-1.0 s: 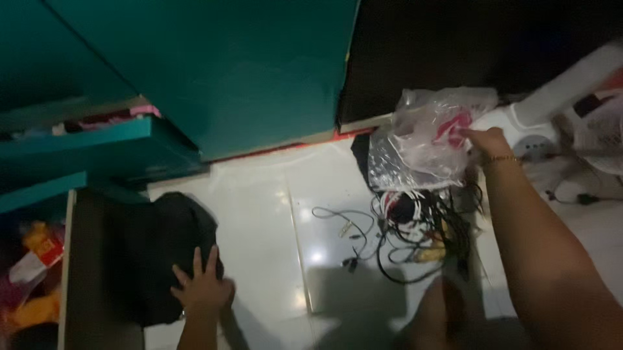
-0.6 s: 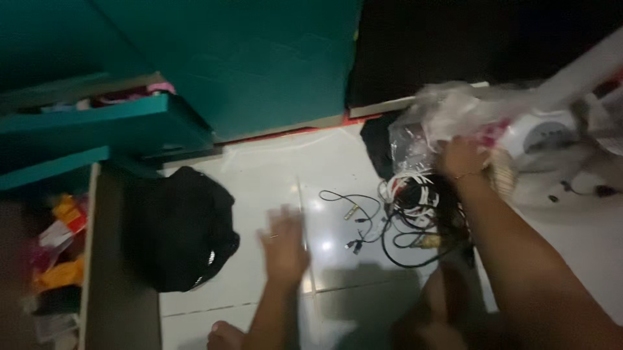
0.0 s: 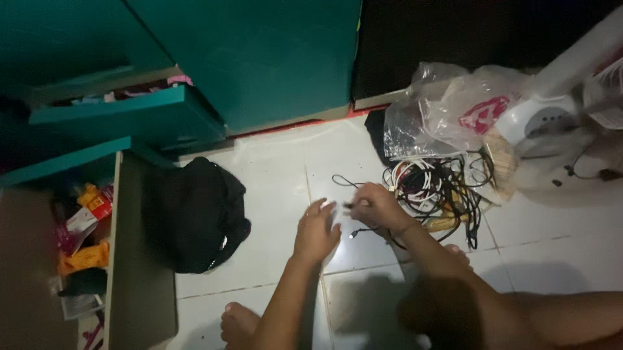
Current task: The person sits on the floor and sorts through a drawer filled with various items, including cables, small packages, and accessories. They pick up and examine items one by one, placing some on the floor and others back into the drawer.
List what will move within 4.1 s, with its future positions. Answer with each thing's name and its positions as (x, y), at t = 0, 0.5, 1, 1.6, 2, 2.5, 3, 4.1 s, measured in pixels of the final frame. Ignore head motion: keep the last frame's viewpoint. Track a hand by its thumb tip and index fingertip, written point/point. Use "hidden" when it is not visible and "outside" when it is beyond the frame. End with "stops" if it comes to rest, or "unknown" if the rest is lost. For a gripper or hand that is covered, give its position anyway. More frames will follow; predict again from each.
thin black cable: (354, 202) (337, 201) (341, 176) (296, 196) (325, 177) (294, 180) (329, 194) (321, 203)
left hand: (338, 224)/(332, 200) (332, 189)/(335, 185) (318, 201)/(324, 201) (274, 180)/(271, 149) (324, 185)/(330, 197) (292, 171)/(289, 150) (327, 191)/(325, 201) (318, 192)/(326, 201)
right hand: (351, 212)/(352, 205) (333, 195)/(331, 186) (359, 177)/(353, 175) (320, 213)/(312, 216) (332, 176)/(333, 175) (322, 207)/(316, 207) (333, 191)/(332, 190) (326, 198)/(322, 209)

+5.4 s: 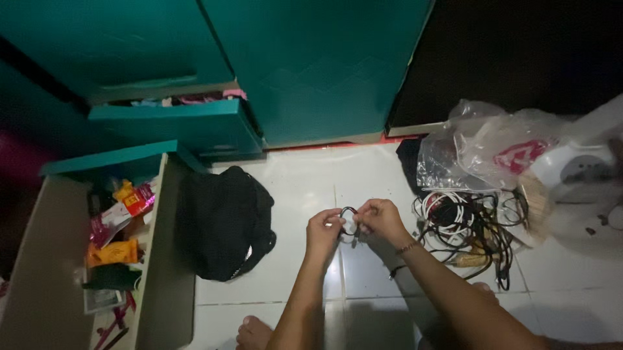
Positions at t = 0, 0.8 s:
thin black cable: (349, 222) (331, 207)
left hand: (341, 222)/(340, 213) (254, 179)/(246, 170)
right hand: (354, 218)/(358, 218) (341, 204)/(342, 204)

